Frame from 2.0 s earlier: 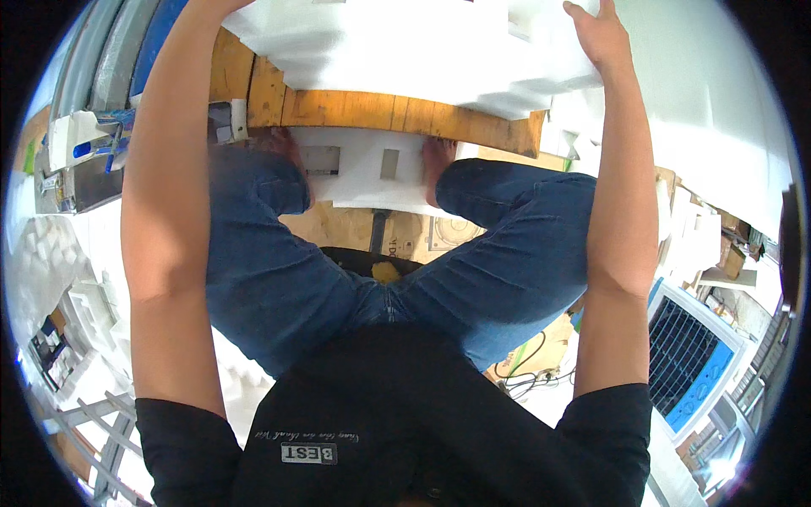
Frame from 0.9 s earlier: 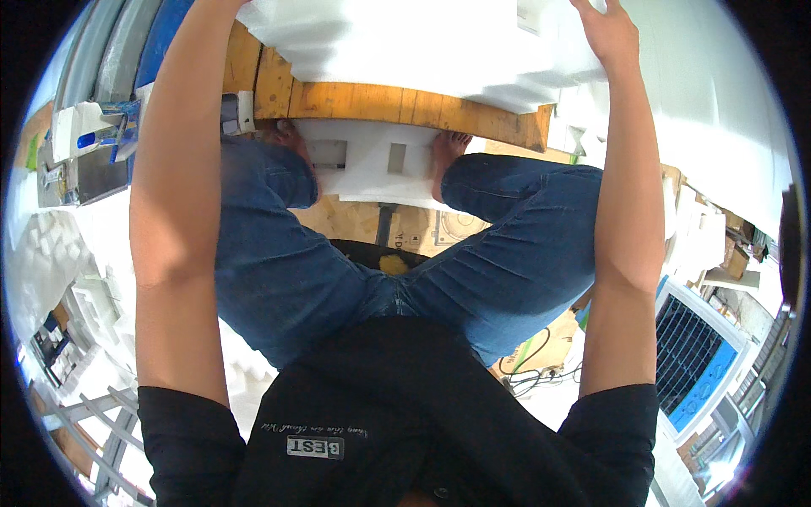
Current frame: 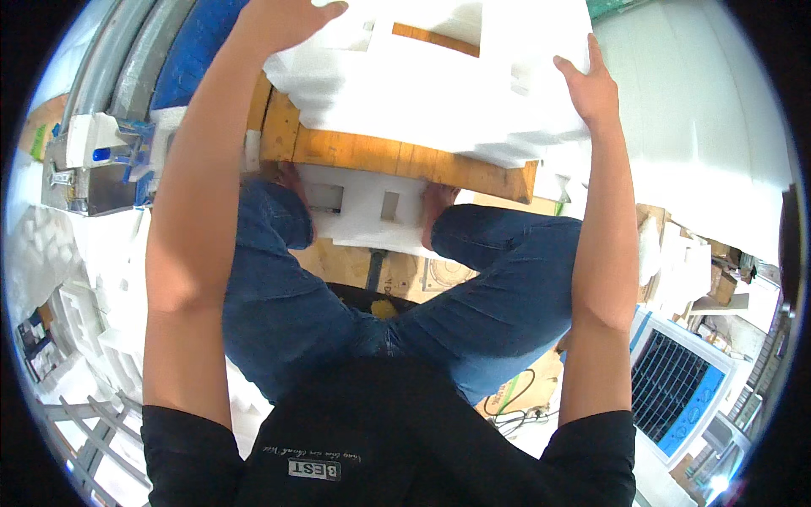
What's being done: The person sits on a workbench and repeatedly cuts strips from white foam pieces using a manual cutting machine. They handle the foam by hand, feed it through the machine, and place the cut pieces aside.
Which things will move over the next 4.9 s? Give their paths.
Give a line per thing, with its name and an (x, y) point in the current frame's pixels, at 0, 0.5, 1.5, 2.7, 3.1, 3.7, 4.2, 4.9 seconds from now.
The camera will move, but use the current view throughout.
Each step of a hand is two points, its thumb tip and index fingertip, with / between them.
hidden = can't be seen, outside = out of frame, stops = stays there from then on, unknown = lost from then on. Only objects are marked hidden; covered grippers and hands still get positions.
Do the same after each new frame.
left hand: (338, 4)/outside outside outside outside outside outside outside outside
right hand: (557, 60)/(593, 40) (559, 61)/(596, 40) (561, 32)/(604, 27) (546, 31)/(580, 25) (553, 36)/(585, 30) outside outside (596, 71)/(584, 59)

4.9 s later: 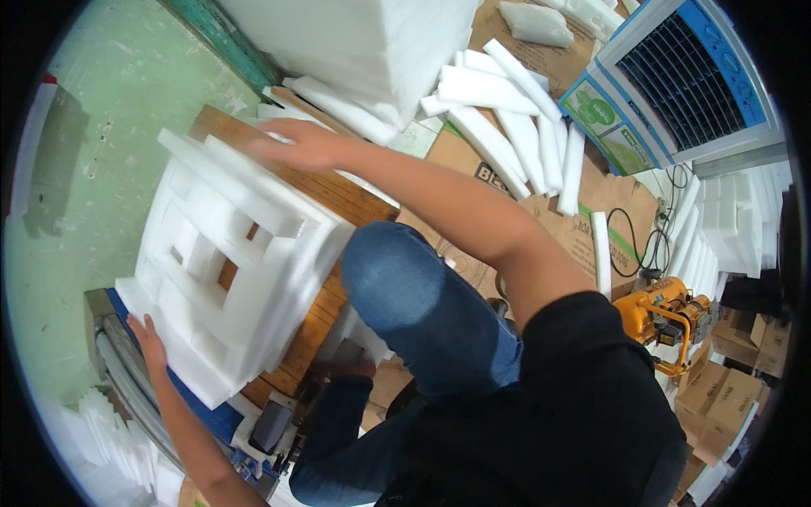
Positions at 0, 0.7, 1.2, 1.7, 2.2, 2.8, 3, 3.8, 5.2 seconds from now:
long white foam strip: hidden hidden hidden hidden hidden outside outside (193, 95) (158, 414)
long white foam strip: hidden hidden hidden hidden hidden outside outside (166, 251) hidden
left hand: (143, 316)/(129, 315) (238, 453)/(204, 455) (385, 424)/(377, 411) (427, 454)/(401, 453) (432, 482)/(423, 480) outside unknown
right hand: (257, 150)/(262, 129) (437, 260)/(438, 255) (464, 204)/(462, 182) (484, 156)/(472, 131) (498, 153)/(502, 129) (316, 461)/(275, 451) (315, 497)/(258, 490) (218, 148)/(228, 126) (161, 390)/(145, 404)

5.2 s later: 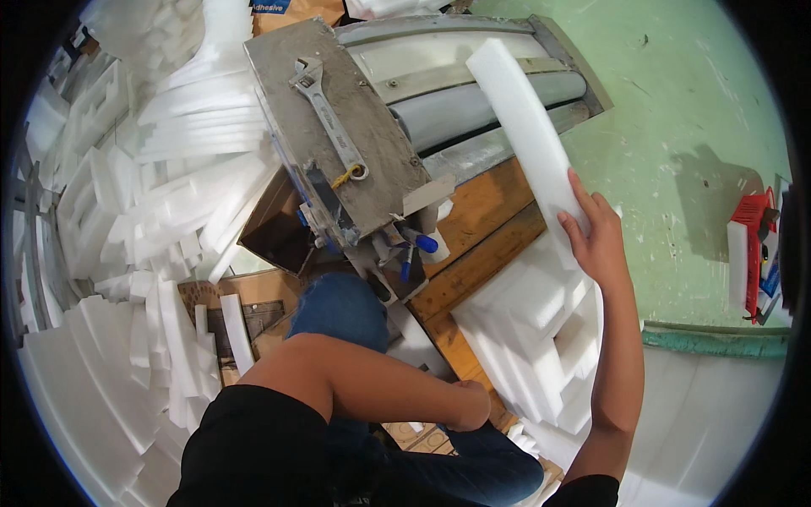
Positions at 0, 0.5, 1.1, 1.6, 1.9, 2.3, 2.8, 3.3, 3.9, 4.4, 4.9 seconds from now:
long white foam strip: (532, 142) (488, 62) (560, 32) (638, 99) (636, 97) (580, 25) (607, 54) (567, 64) (583, 250) (638, 211) (609, 79)
left hand: (442, 419)/(448, 413) (450, 416)/(458, 405) (450, 402)/(454, 395) (449, 408)/(461, 397) (448, 409)/(461, 396) (445, 401)/(454, 394) (447, 402)/(458, 393) (488, 402)/(477, 383) (556, 163)/(589, 180) (575, 182)/(589, 192) (532, 211)/(543, 218)
right hand: (566, 219)/(574, 172) (506, 88)/(511, 54) (561, 41)/(559, 42) (625, 136)/(604, 117) (604, 134)/(603, 121) (523, 62)/(546, 59) (525, 84)/(550, 82) (580, 83)/(553, 73) (578, 314)/(575, 290) (603, 205)/(590, 187) (540, 92)/(560, 89)

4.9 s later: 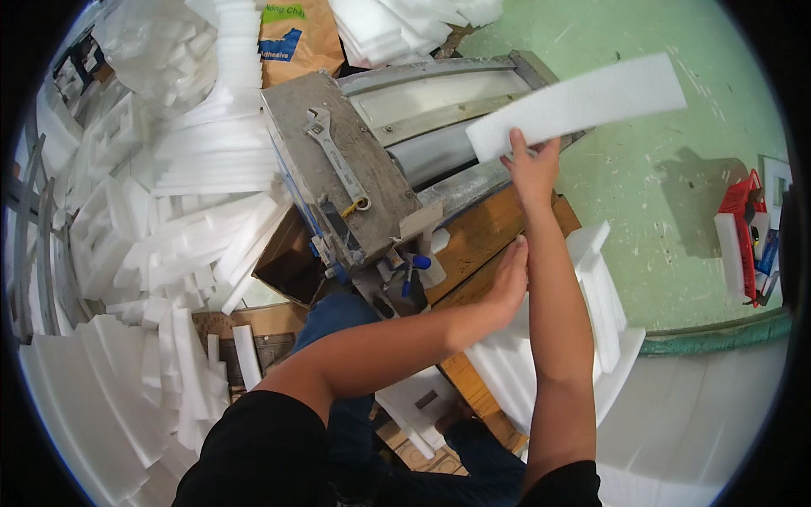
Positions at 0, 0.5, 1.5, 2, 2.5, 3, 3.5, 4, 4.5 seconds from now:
long white foam strip: (577, 105) (567, 80) (666, 355) (550, 381) (548, 371) (540, 370) (536, 367) (538, 368) (542, 371)
left hand: (518, 235)/(531, 242) (507, 230)/(522, 239) (516, 310)/(511, 289) (528, 302)/(520, 289) (526, 301)/(510, 300) (531, 303)/(516, 307) (531, 301)/(513, 304) (536, 305)/(517, 298) (543, 332)/(521, 306)
right hand: (516, 127)/(535, 122) (509, 112)/(529, 111) (652, 384)/(646, 369) (565, 437)/(579, 417) (566, 426)/(578, 406) (569, 420)/(578, 400) (571, 415)/(577, 394) stops

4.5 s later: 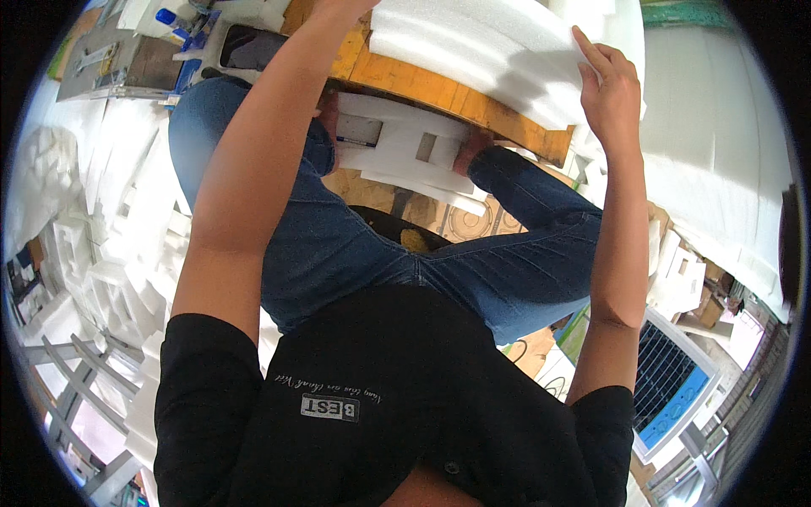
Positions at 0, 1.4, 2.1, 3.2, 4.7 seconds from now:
long white foam strip: (501, 19) (521, 57) (515, 49) stops
left hand: outside (586, 80)/(615, 85) (588, 59)/(612, 68) (579, 57)/(599, 57) (516, 20)/(537, 2)
right hand: (586, 64)/(570, 31) (622, 72)/(625, 59) (627, 76)/(627, 57) (628, 75)/(630, 63) (579, 63)/(586, 43)

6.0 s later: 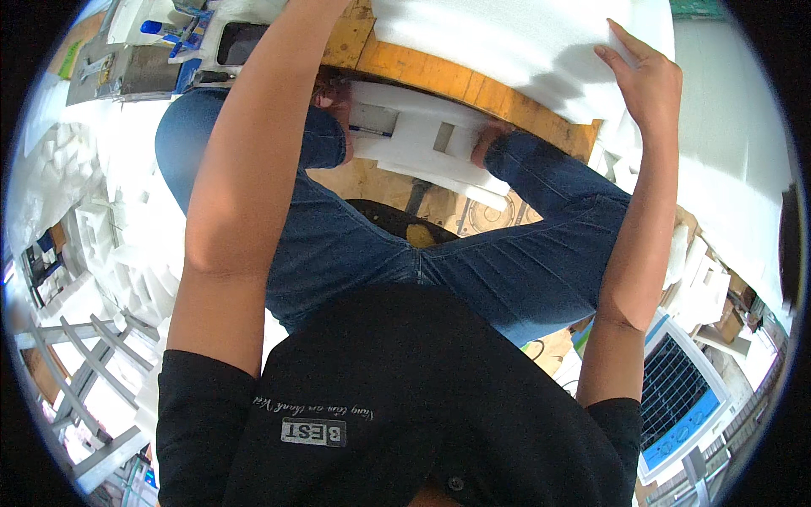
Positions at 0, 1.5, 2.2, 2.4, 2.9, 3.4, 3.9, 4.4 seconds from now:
right hand: (599, 47)/(607, 25) (643, 69)/(659, 84) (647, 65)/(661, 85) (647, 64)/(664, 86) (640, 62)/(664, 80) (641, 59)/(652, 78) (647, 62)/(649, 70) (637, 53)/(672, 68)

